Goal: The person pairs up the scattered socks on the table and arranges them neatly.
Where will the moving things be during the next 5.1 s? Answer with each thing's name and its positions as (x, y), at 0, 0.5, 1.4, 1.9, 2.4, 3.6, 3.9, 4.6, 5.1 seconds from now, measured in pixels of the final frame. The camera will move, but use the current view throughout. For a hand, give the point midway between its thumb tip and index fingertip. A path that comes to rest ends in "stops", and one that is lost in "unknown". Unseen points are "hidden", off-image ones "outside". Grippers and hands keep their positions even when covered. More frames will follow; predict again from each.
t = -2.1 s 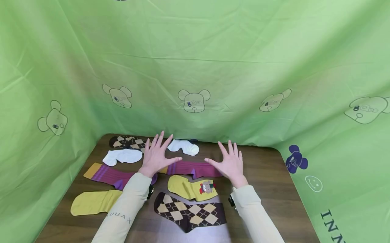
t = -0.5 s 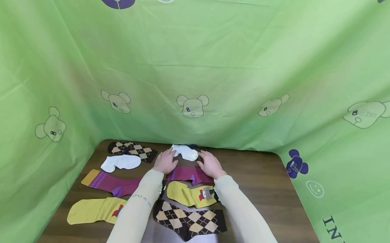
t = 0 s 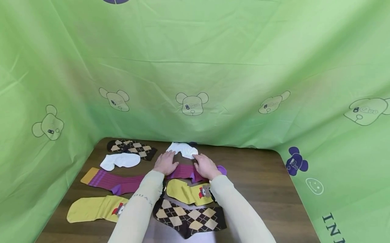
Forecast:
white ankle sock: (183, 149) (186, 155) (186, 157) (187, 157) (193, 157) (201, 156) (206, 156) (216, 155) (222, 155)
left hand: (180, 157) (178, 157) (174, 160) (178, 160) (186, 156) (190, 157) (193, 158) (201, 157) (209, 159)
right hand: (198, 160) (200, 159) (204, 162) (205, 160) (208, 156) (222, 151) (230, 151) (239, 152) (245, 154)

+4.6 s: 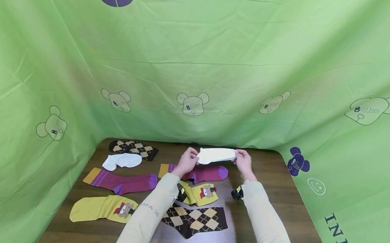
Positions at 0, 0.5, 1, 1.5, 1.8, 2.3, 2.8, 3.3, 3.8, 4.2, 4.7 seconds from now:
white ankle sock: (216, 155) (222, 155) (228, 152) (232, 152) (231, 156) stops
left hand: (202, 157) (210, 159) (219, 158) (223, 161) (221, 165) (222, 165) (219, 161) (213, 156) (206, 152) (201, 151) (191, 152)
right hand: (240, 152) (246, 154) (251, 154) (254, 155) (253, 157) (256, 158) (255, 153) (249, 149) (243, 146) unknown

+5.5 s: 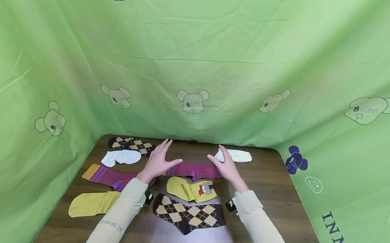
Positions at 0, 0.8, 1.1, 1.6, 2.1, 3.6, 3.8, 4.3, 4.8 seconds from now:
white ankle sock: (121, 157) (121, 157) (121, 157) (121, 157) (124, 155) (134, 161) (135, 161) (137, 161) (141, 159)
left hand: (180, 150) (149, 147) (136, 147) (120, 148) (116, 152) (121, 162) (123, 163) (130, 159) (140, 155)
right hand: (219, 150) (208, 154) (203, 154) (192, 150) (175, 147) (155, 166) (154, 168) (156, 164) (160, 163)

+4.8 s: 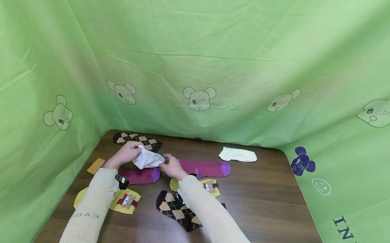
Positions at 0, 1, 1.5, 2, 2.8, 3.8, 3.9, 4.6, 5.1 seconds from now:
white ankle sock: (148, 159) (160, 153) (171, 152) (180, 152) (192, 151) (204, 153) (205, 153) (215, 151) (223, 148)
left hand: (145, 152) (160, 145) (168, 145) (173, 144) (181, 148) (188, 152) (190, 153) (199, 153) (207, 149)
right hand: (164, 160) (173, 159) (186, 153) (197, 150) (213, 149) (228, 151) (229, 150) (239, 149) (247, 147)

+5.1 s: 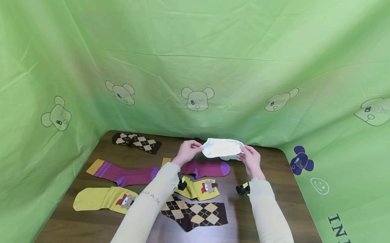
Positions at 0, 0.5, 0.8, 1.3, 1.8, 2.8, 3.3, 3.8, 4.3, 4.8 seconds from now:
white ankle sock: (221, 148) (232, 147) (234, 147) (233, 148) (237, 148) (239, 153) stops
left hand: (206, 149) (217, 152) (219, 153) (218, 153) (223, 158) (221, 161) (214, 154) (206, 147) (199, 143) (194, 143)
right hand: (246, 147) (255, 144) (257, 145) (257, 146) (261, 150) (259, 156) (264, 153) (265, 148) (262, 145) (257, 143)

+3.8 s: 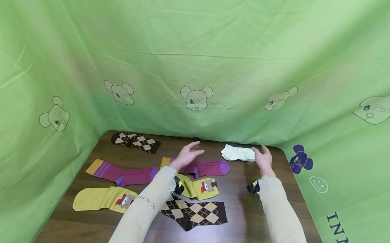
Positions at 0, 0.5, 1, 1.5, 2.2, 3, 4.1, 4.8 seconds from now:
left hand: (205, 146) (199, 143) (193, 142) (188, 144) (179, 150) (171, 160) (169, 164) (172, 165)
right hand: (264, 147) (261, 144) (256, 142) (250, 143) (238, 152) (230, 164) (226, 170) (226, 170)

